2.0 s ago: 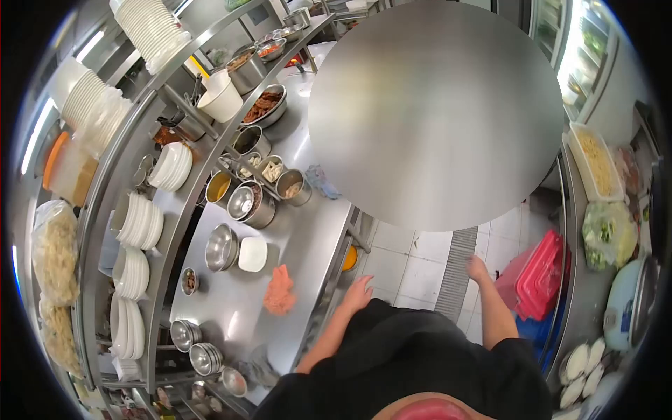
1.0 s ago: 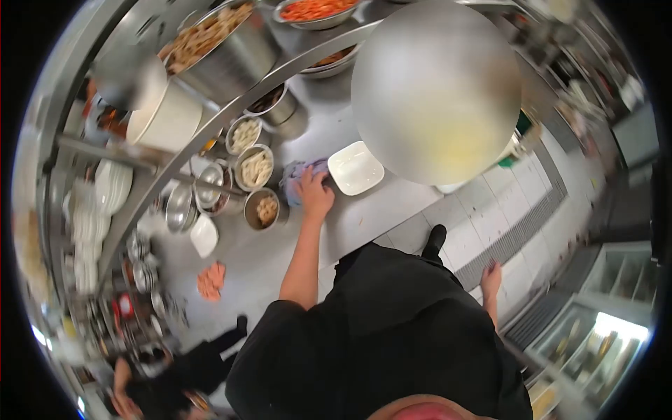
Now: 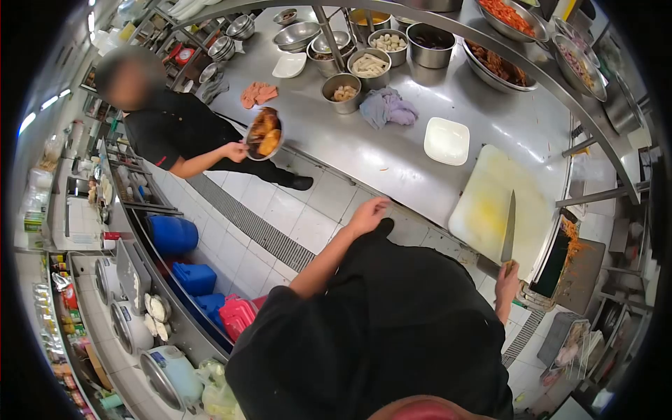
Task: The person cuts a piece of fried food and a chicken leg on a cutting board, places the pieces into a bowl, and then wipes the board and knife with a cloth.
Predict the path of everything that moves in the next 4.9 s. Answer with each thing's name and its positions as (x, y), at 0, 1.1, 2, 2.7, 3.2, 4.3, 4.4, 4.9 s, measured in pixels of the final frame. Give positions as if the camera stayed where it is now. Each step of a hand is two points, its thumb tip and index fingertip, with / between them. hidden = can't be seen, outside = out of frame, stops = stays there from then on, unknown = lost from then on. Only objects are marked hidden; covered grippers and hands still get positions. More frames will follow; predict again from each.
long knife with yellow handle: (510, 233) (506, 237) (508, 232) (517, 222) stops
steel bowl with roasted chicken leg: (264, 134) (365, 151) (108, 13) (112, 7) (110, 1) (101, 11) stops
golden fried pork piece: (270, 142) (375, 161) hidden hidden hidden hidden hidden hidden
left hand: (383, 206)/(387, 198) (364, 174)/(350, 169) (86, 25)/(81, 32) (103, 2)/(93, 17) unknown
right hand: (504, 262)/(512, 258) (490, 262)/(500, 261) (494, 257)/(503, 254) (495, 246)/(501, 248) stops

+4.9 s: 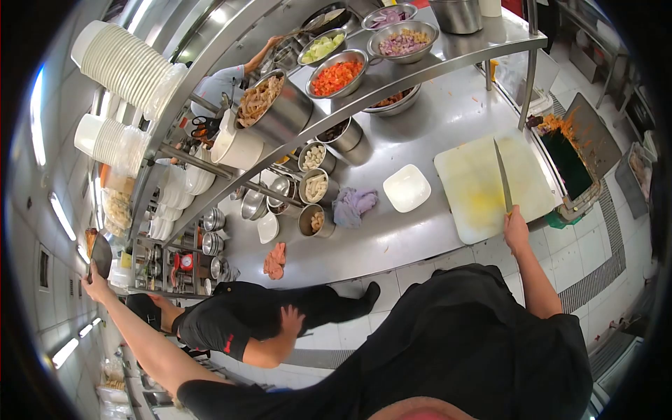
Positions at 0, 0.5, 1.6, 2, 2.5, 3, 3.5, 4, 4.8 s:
steel bowl with roasted chicken leg: (99, 253) (82, 250) (105, 254) (102, 244) (102, 239) (102, 248) (105, 263) (95, 267) (99, 258)
left hand: (91, 256)/(86, 269) (76, 256)/(73, 271) (97, 255)/(95, 269) (94, 245)/(91, 258) (92, 243)/(92, 257) (93, 252)/(90, 265) (95, 267)/(93, 278) (87, 272)/(84, 284) (91, 263)/(89, 275)

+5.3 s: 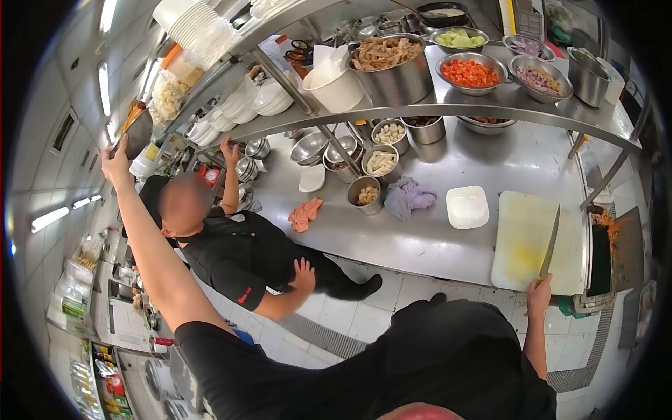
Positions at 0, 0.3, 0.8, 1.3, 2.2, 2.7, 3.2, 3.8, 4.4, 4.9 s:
long knife with yellow handle: (550, 247) (551, 247) (551, 246) (550, 246) (550, 248) (548, 248) (531, 244) stops
steel bowl with roasted chicken leg: (136, 131) (146, 129) (146, 128) (149, 128) (152, 123) (319, 191) (423, 235) (428, 235) (430, 231) (435, 238)
golden fried pork piece: hidden hidden hidden hidden hidden (339, 194) (433, 243) (434, 240) (508, 241) (506, 242)
left hand: (127, 132)/(115, 144) (135, 130)/(124, 141) (138, 130)/(127, 143) (139, 132)/(126, 144) (148, 129)/(136, 141) (329, 220)/(310, 220) (427, 258)/(414, 256) (429, 259)/(419, 256) (432, 256)/(422, 247) (415, 246)/(408, 233)
right hand: (537, 277)/(546, 272) (537, 277)/(545, 272) (537, 276)/(546, 272) (538, 275)/(546, 272) (537, 277)/(546, 272) (535, 275)/(544, 269) (496, 256)/(507, 239) (432, 251)/(439, 232) (501, 255)/(515, 243) (522, 273)/(533, 256)

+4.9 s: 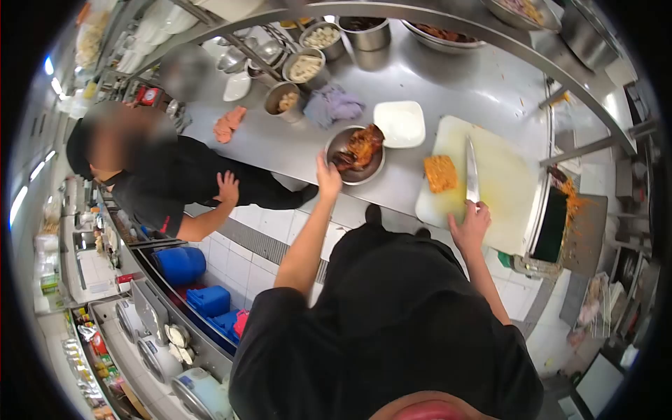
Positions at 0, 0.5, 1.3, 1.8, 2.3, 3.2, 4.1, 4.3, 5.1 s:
long knife with yellow handle: (472, 181) (479, 182) (484, 200) (486, 203) (488, 280) (509, 212) (320, 84) (383, 112) (536, 245)
purple cloth: (333, 105) (333, 105) (333, 105) (333, 105) (333, 105) (333, 105) (341, 95) (334, 86) (348, 101)
golden fried pork piece: (440, 173) (440, 173) (443, 175) (455, 184) (456, 182) (456, 182) (456, 182) (458, 183) (467, 185)
left hand: (331, 161)/(324, 146) (335, 152)/(321, 140) (439, 183)/(442, 157) (448, 196)/(450, 169) (442, 189)/(443, 164) (322, 108)/(318, 99) (343, 83)/(334, 81) (328, 66)/(318, 64) (460, 197)/(466, 173)
right hand: (453, 213)/(469, 199) (475, 216)/(484, 204) (481, 233)/(488, 232) (484, 234)/(490, 230) (470, 311)/(483, 296) (502, 244)/(511, 235) (369, 122)/(360, 109) (420, 155)/(416, 138) (515, 267)/(518, 269)

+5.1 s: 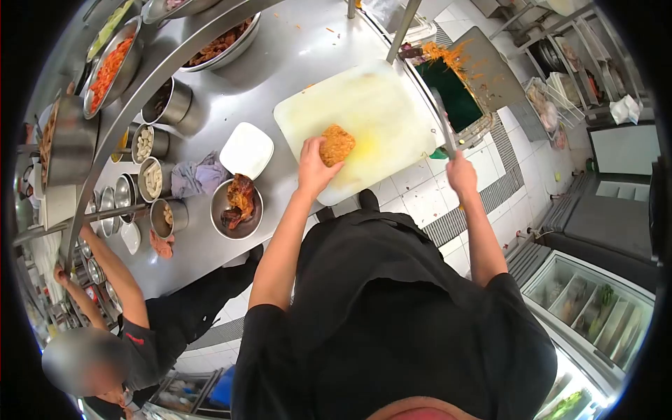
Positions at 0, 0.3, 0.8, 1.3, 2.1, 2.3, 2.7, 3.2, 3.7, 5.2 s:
long knife with yellow handle: (445, 126) (385, 141) (363, 154) (336, 136) (333, 141) (359, 158) (343, 139) (373, 140) (374, 144) (404, 120)
golden fried pork piece: (336, 145) (347, 144) (347, 143) (345, 140) (344, 137) (343, 136) (344, 129) (343, 132) (346, 130) (384, 108)
fried pork slice: hidden hidden hidden hidden hidden hidden (332, 152) hidden hidden (343, 141)
left hand: (339, 160)/(325, 138) (345, 155)/(335, 137) (343, 153)/(336, 136) (343, 154)/(336, 136) (344, 156)/(334, 144) (344, 155)/(334, 145) (340, 159)/(329, 148) (349, 133)/(340, 122) (351, 135)/(342, 126) (352, 150)/(332, 125)
right hand: (445, 160)/(450, 158) (408, 169)/(411, 162) (396, 177)/(395, 169) (368, 161)/(368, 156) (375, 170)/(373, 163) (388, 180)/(385, 172) (378, 164)/(378, 158) (410, 161)/(411, 155) (398, 158)/(396, 153) (424, 153)/(428, 144)

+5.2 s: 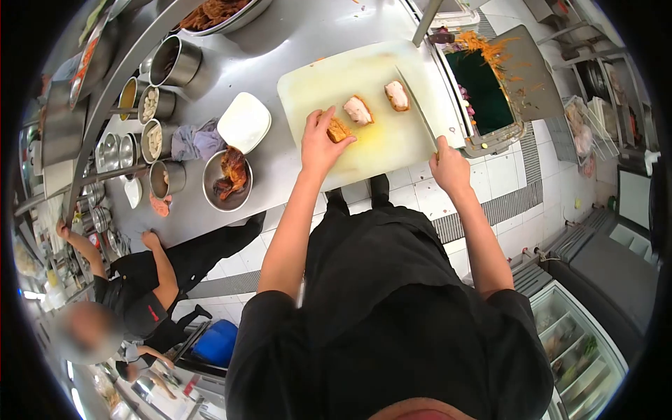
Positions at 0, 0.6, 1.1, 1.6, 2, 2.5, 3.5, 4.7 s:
long knife with yellow handle: (419, 112) (422, 110) (431, 102) (413, 65) (405, 62) (396, 65) (382, 99) (369, 98)
golden fried pork piece: (397, 96) (397, 96) (403, 100) (410, 110) (408, 109) (405, 106) (409, 103) (409, 103)
fried pork slice: (358, 110) (358, 110) (358, 110) (358, 110) (358, 110) (358, 110) (363, 114) (384, 117)
fried pork slice: (336, 130) (333, 129) (331, 127) (331, 127) (331, 127) (331, 127) (331, 127) (316, 127)
left hand: (353, 137)/(334, 106) (370, 123)/(365, 98) (395, 105)/(407, 85) (406, 121)/(399, 108) (401, 121)/(396, 110) (398, 120)/(393, 112) (359, 119)/(362, 101) (355, 138)/(354, 118)
right hand: (436, 154)/(441, 145) (431, 152)/(441, 146) (438, 144)/(447, 138) (426, 122)/(435, 117) (423, 120)/(429, 113) (418, 114)/(427, 110) (402, 138)/(411, 134) (390, 136)/(399, 133)

